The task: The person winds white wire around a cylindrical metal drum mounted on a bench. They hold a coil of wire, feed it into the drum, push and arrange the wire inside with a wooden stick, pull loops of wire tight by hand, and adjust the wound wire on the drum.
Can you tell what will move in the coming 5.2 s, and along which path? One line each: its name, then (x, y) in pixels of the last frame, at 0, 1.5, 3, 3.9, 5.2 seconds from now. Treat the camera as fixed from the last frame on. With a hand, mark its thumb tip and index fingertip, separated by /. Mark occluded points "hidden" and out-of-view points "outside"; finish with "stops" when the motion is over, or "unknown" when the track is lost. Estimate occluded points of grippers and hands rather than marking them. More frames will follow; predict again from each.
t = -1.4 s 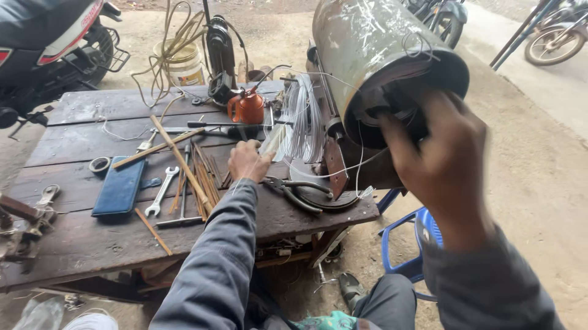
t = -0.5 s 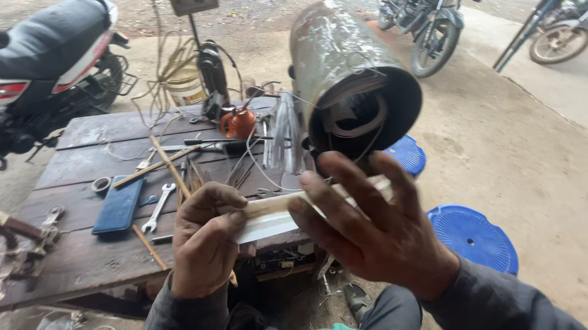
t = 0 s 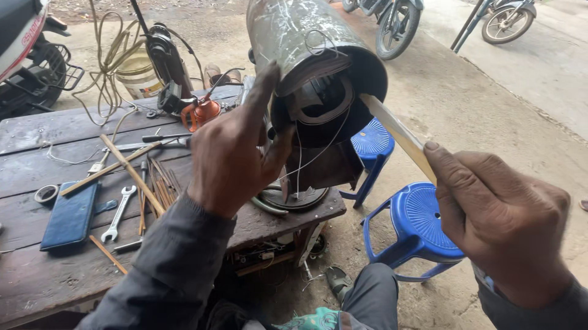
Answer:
grey-green metal drum on swivel stand: (314, 60) (313, 63) (320, 70) stops
coil of white wire: (250, 124) (250, 124) (258, 138) (282, 275) (374, 244)
left hand: (289, 133)/(265, 70) (120, 104)/(120, 107) (230, 112)/(223, 99) (243, 263)/(250, 247) (397, 317)/(362, 245)
right hand: (438, 180)/(434, 156) (347, 105)/(343, 102) (370, 209)/(376, 207) (339, 229)/(337, 211) (383, 296)/(413, 243)

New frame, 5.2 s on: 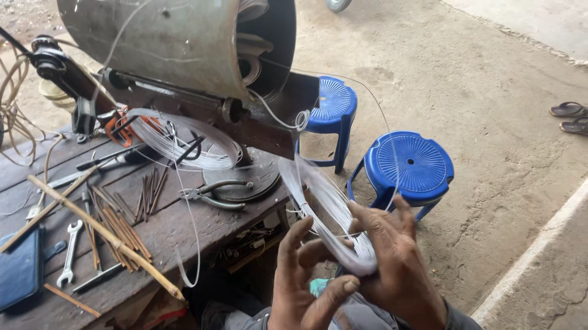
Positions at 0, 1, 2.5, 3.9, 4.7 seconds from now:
coil of white wire: (326, 215) (356, 250) (288, 179) (250, 174) (308, 170)
left hand: (351, 285)/(310, 221) (383, 213)/(407, 185) (156, 167)/(169, 167) (85, 51)/(102, 68) (163, 197)/(139, 191)
right hand: (343, 264)/(360, 206) (368, 204)/(404, 96) (327, 203)/(301, 218) (296, 202)/(284, 210) (372, 158)/(348, 188)

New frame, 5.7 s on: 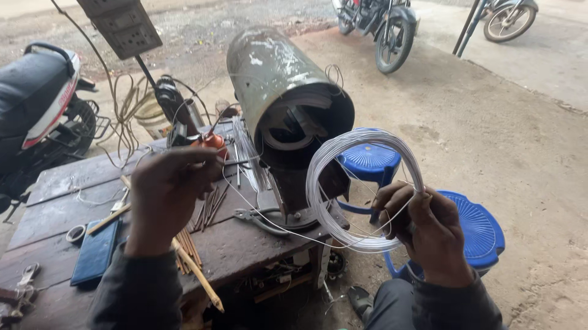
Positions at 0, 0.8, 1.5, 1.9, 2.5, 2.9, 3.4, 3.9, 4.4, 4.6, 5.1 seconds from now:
coil of white wire: (365, 190) (326, 238) (309, 255) (294, 253) (308, 234) (310, 225) (316, 236) (328, 224) (282, 222) (301, 268) (327, 273)
left hand: (225, 163)/(223, 146) (303, 213)/(300, 206) (275, 232)/(273, 232) (226, 208)/(228, 211) (226, 186)/(226, 188) (237, 186)/(238, 187) (268, 194)/(266, 193) (301, 207)/(293, 203) (269, 183)/(260, 183) (279, 195)/(278, 201) (314, 275)/(321, 242)
right hand: (423, 191)/(389, 210) (359, 230)/(354, 212) (364, 255)/(330, 241) (356, 241)/(337, 245) (412, 213)/(362, 228) (416, 221)/(373, 216) (431, 222)/(385, 220) (326, 236)/(344, 224) (374, 221)/(372, 208) (373, 229)/(370, 213) (357, 271)/(353, 227)

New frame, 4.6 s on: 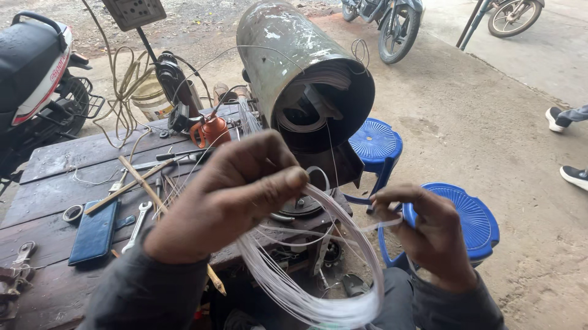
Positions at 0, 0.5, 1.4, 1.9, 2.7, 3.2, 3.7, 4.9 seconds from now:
coil of white wire: (311, 252) (338, 258) (335, 235) (332, 233) (339, 242) (347, 229) (346, 238) (325, 189)
left hand: (298, 175)/(296, 182) (328, 259)/(334, 226) (339, 228)/(340, 207) (337, 225)/(328, 209) (318, 211)/(335, 198) (323, 215)/(334, 189) (324, 201)/(344, 195) (250, 146)/(248, 100)
right hand: (380, 217)/(379, 201) (368, 257)/(363, 213) (342, 247)/(362, 237) (346, 240)/(355, 236) (367, 218)/(367, 207) (378, 225)/(381, 214) (372, 212)/(367, 192) (376, 172)/(373, 146)

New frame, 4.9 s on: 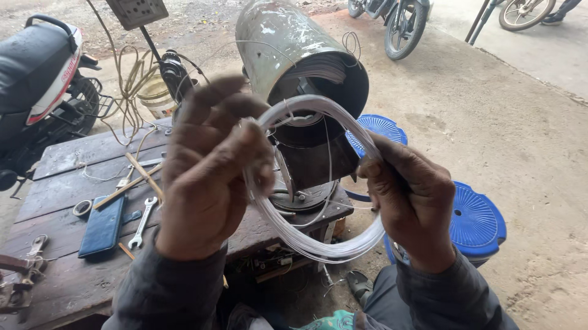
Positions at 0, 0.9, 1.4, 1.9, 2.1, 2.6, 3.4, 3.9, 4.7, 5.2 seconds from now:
grey-green metal drum on swivel stand: (301, 66) (301, 66) (301, 66) (301, 66) (301, 66) (301, 66) (316, 56) (313, 59) (309, 71) (302, 61)
coil of white wire: (317, 179) (338, 174) (332, 187) (341, 222) (354, 200) (325, 172) (322, 172) (327, 169) (323, 152) (339, 145)
left hand: (240, 135)/(239, 92) (358, 164)/(355, 105) (284, 127)/(332, 128) (281, 128)/(334, 142) (294, 174)/(320, 158) (274, 176)/(271, 135) (278, 111)/(256, 85) (271, 114)/(257, 98) (315, 202)/(279, 176) (321, 240)/(313, 207)
right hand: (369, 163)/(366, 138) (321, 253)/(406, 171) (326, 273)/(375, 187) (350, 200)/(355, 183) (363, 167)/(365, 151) (327, 136)/(326, 123) (328, 135)/(341, 118) (341, 133)/(344, 114) (326, 118)/(335, 108) (330, 110)/(343, 110)

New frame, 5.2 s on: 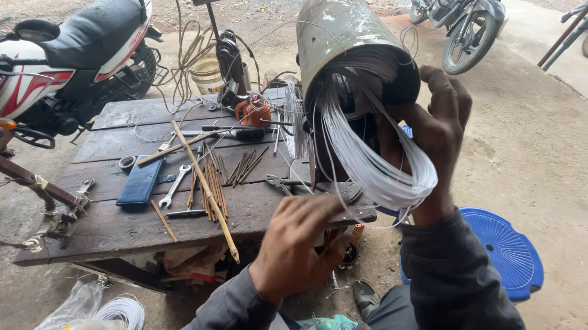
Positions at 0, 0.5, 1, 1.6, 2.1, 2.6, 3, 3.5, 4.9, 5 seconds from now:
grey-green metal drum on swivel stand: (356, 55) (359, 58) (363, 59) (362, 65) (362, 68) (356, 64) (360, 65) (358, 60) (364, 57) (364, 57)
coil of white wire: (377, 147) (355, 157) (350, 161) (355, 167) (353, 159) (353, 138) (353, 123) (355, 123) (356, 95) (356, 95)
left hand: (339, 237)/(339, 202) (312, 122)/(306, 99) (324, 95)/(322, 85) (321, 96)/(316, 92) (310, 114)/(302, 115) (314, 97)/(305, 105) (319, 88)/(311, 81) (317, 111)/(324, 90) (336, 159)/(356, 137) (327, 179)/(339, 163)
right hand: (375, 110)/(388, 112) (366, 124)/(375, 114) (366, 123)/(374, 118) (365, 114)/(374, 111) (368, 124)/(382, 130) (363, 115)/(380, 101) (383, 102)/(399, 66) (380, 107)/(383, 105) (380, 171)/(419, 145) (376, 163)/(409, 139)

